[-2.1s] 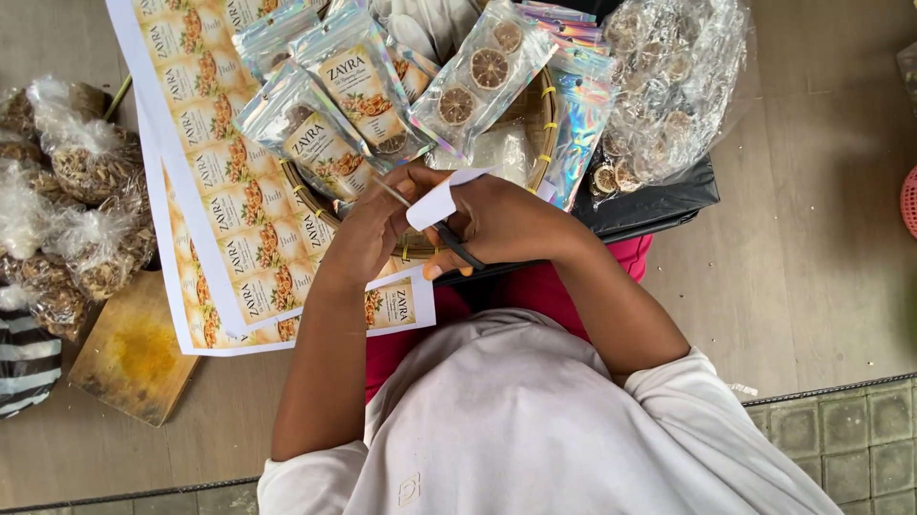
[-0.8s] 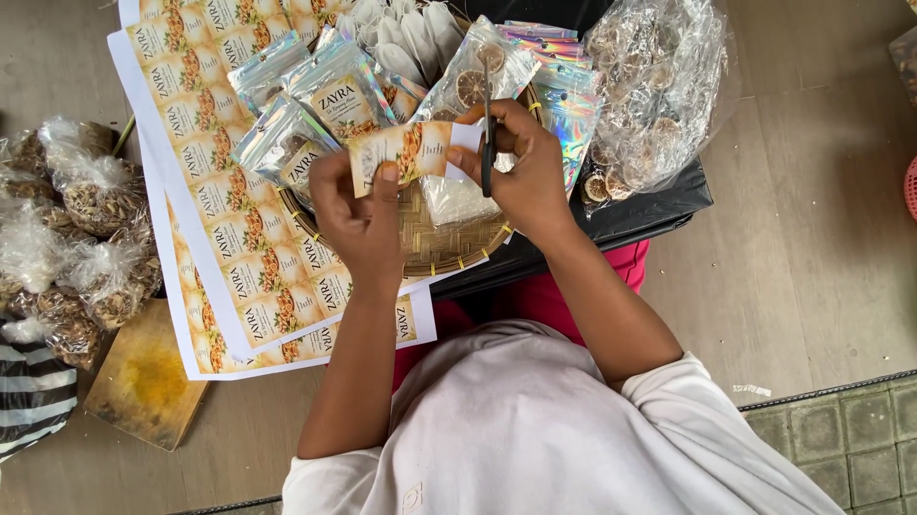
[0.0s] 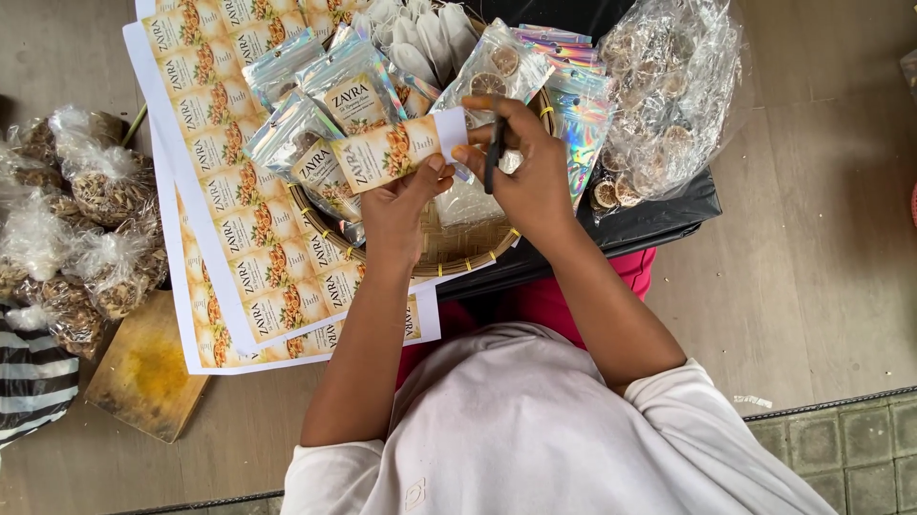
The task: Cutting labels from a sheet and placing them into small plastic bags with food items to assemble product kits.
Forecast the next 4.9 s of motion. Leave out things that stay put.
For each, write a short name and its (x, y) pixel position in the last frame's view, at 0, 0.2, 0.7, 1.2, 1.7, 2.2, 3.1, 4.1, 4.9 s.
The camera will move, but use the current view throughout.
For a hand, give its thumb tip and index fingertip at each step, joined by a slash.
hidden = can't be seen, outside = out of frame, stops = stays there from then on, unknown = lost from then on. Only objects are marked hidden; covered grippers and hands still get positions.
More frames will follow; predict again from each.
printed ZAYRA paper label: (390, 153) (362, 152) (363, 149) (391, 151) (392, 154) (393, 152) (392, 151) (399, 160) (400, 166)
black-handled scissors: (493, 149) (490, 188) (458, 207) (465, 207) (466, 210) (467, 207) (466, 204) (476, 213) (481, 219)
left hand: (440, 159)/(429, 143) (417, 152)/(405, 137) (423, 153)/(421, 149) (440, 161)/(417, 140) (439, 166)/(413, 140) (437, 168)/(413, 144) (436, 164)/(406, 135) (446, 191)/(418, 153) (448, 206)/(412, 156)
right hand: (449, 148)/(465, 100) (459, 187)/(459, 155) (432, 225)/(437, 183) (438, 225)/(439, 199) (440, 223)/(441, 201) (443, 222)/(440, 200) (444, 221)/(444, 203) (452, 225)/(447, 213) (458, 228)/(443, 205)

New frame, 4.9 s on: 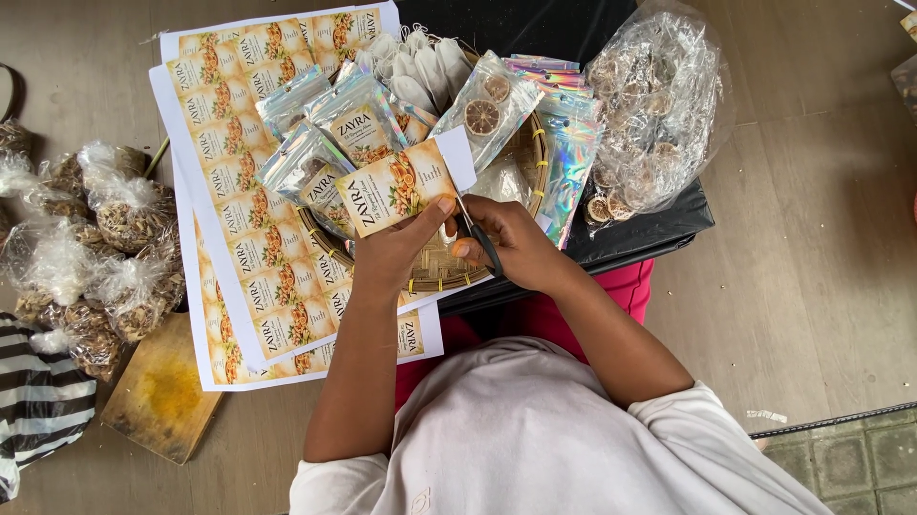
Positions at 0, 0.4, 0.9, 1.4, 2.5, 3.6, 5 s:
printed ZAYRA paper label: (400, 186) (399, 187) (403, 193) (406, 195) (417, 196) (364, 176) (467, 198)
black-handled scissors: (476, 233) (475, 233) (476, 234) (477, 233) (487, 234) (452, 228) (481, 236)
left hand: (446, 222)/(411, 176) (441, 223)/(400, 175) (446, 218)/(429, 182) (454, 224)/(436, 189) (470, 226)/(437, 179) (421, 174)/(403, 166) (512, 197)/(498, 189)
right hand: (454, 241)/(439, 221) (451, 243)/(441, 228) (452, 242)/(442, 224) (454, 239)/(448, 228) (462, 237)/(461, 227) (475, 243)/(480, 228) (521, 192)/(521, 176)

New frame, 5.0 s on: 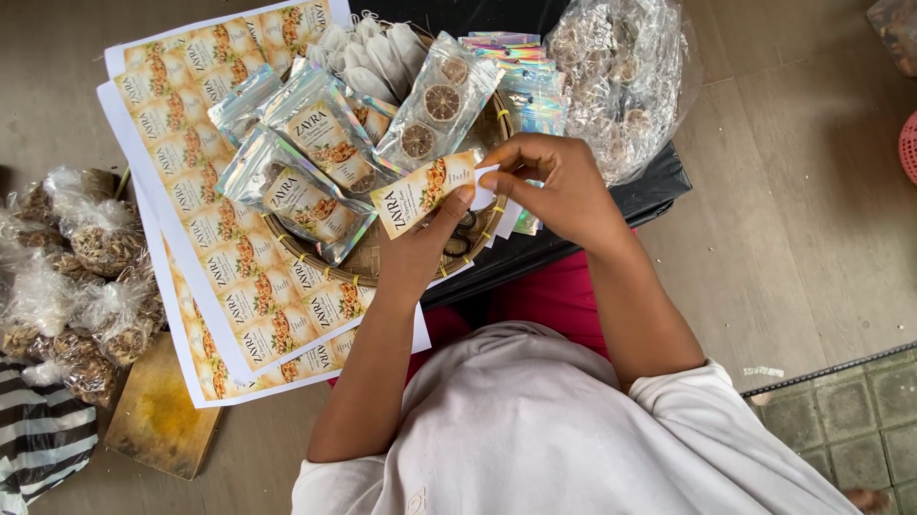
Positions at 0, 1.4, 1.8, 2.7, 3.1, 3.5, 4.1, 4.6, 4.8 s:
printed ZAYRA paper label: (427, 192) (510, 256) (450, 212) (487, 124) (475, 141) (410, 203) stops
holographic pouch of dried citrus slices: (440, 104) (440, 104) (440, 104) (448, 96) (413, 76) (373, 130) (406, 157) (408, 172) (404, 175)
left hand: (472, 187)/(460, 179) (498, 255)/(501, 253) (472, 246)/(457, 240) (471, 147)/(414, 68) (429, 131)/(360, 57) (392, 169)/(320, 123) (413, 191)/(365, 152) stops
right hand: (484, 179)/(484, 163) (542, 152)/(528, 131) (471, 185)/(461, 165) (505, 131)/(512, 84) (497, 146)/(511, 91) (466, 125)/(474, 89) (415, 166)/(456, 131) (421, 169)/(444, 150) (428, 160)/(429, 162)

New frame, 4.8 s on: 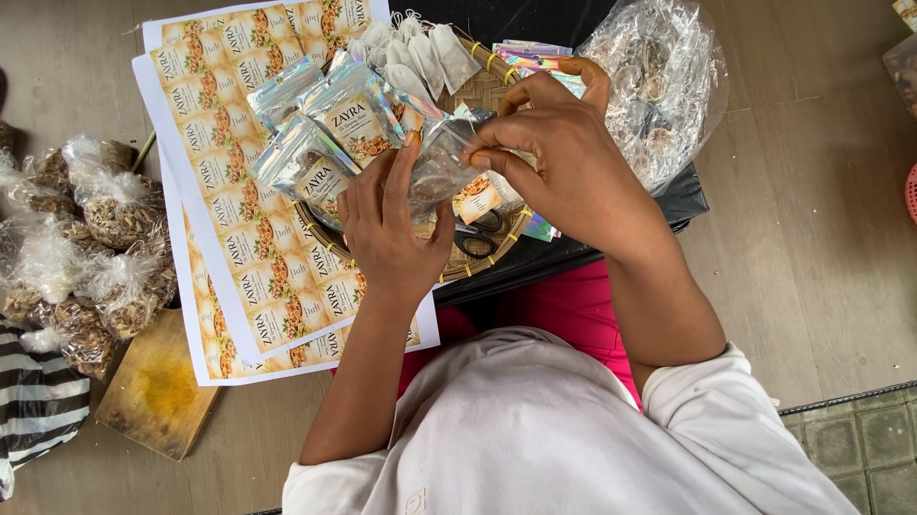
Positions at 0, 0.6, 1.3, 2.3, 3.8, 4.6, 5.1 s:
printed ZAYRA paper label: (477, 196) (477, 196) (477, 196) (477, 196) (477, 196) (479, 147) (487, 91)
holographic pouch of dried citrus slices: (443, 169) (437, 222) (433, 232) (433, 226) (386, 201) (390, 203) (417, 207)
left hand: (442, 189)/(412, 145) (455, 193)/(465, 191) (431, 185)/(462, 188) (417, 175)/(423, 164) (342, 147)/(410, 157) (344, 146)/(421, 147) (389, 156)/(435, 164)
right hand: (469, 156)/(469, 158) (452, 187)/(467, 181) (463, 195)/(453, 199) (461, 185)/(449, 202) (464, 126)/(457, 65) (473, 153)/(479, 120) (491, 85)/(520, 65)

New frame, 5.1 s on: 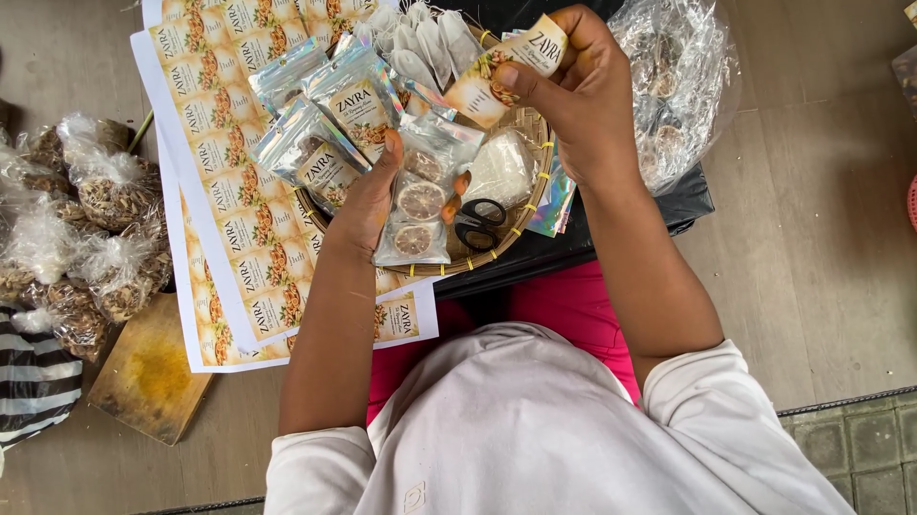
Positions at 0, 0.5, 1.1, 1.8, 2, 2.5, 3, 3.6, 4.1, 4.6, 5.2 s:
printed ZAYRA paper label: (506, 72) (494, 71) (469, 117) (466, 118) (463, 114) (465, 114) (470, 106) (466, 128) (460, 126) (445, 149) (448, 144)
holographic pouch of dried citrus slices: (421, 196) (429, 197) (429, 199) (436, 196) (436, 194) (437, 190) (434, 176) (435, 174) (436, 170) (439, 166) (440, 159)
left hand: (394, 141)/(440, 152) (402, 151)/(410, 141) (408, 142)/(466, 143) (405, 137)/(473, 140) (400, 137)/(471, 135) (393, 141)/(466, 137) (435, 180)/(434, 157) (438, 188)/(437, 178) (434, 178)/(434, 174) (437, 184)/(440, 175) (412, 168)/(435, 153)
right hand: (503, 71)/(533, 51) (494, 73)/(514, 43) (467, 115)/(465, 72) (462, 112)/(467, 90) (459, 103)/(464, 88) (458, 142)/(474, 124) (467, 110)/(473, 102) (467, 136)/(484, 123) (468, 111)/(488, 104) (465, 120)/(470, 106) (459, 128)/(477, 106)

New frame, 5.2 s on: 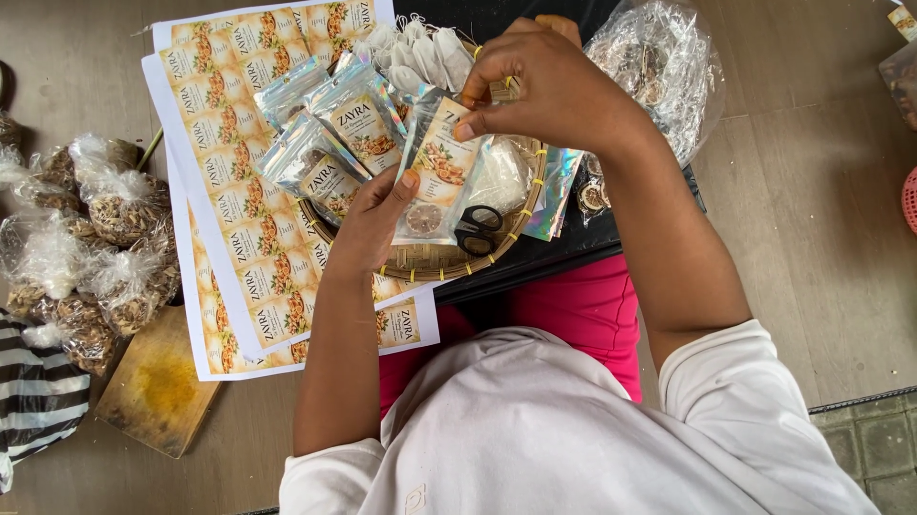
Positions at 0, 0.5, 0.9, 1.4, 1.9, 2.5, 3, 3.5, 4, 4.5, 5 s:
printed ZAYRA paper label: (444, 154) (443, 168) (431, 125) (433, 127) (433, 127) (437, 139) (426, 132) (463, 199) (450, 188) (451, 197) (448, 197)
holographic pouch of dried citrus slices: (437, 169) (438, 171) (423, 129) (422, 131) (426, 130) (430, 139) (422, 129) (459, 182) (447, 170) (447, 177) (445, 178)
left hand: (411, 178)/(433, 164) (403, 169)/(423, 158) (371, 161)/(373, 156) (370, 163)/(369, 157) (373, 157)/(374, 147) (376, 162)/(387, 151) (402, 173)/(382, 153) (442, 180)/(447, 169) (431, 149)/(447, 149) (426, 150)/(444, 145) (422, 149)/(439, 162)
right hand: (454, 139)/(470, 118) (455, 153)/(464, 125) (459, 101)/(484, 93) (468, 104)/(478, 98) (474, 91)/(474, 87) (465, 113)/(470, 97) (475, 85)/(481, 68) (465, 169)/(451, 140) (464, 154)/(475, 127) (443, 164)/(453, 153) (452, 149)/(474, 133)

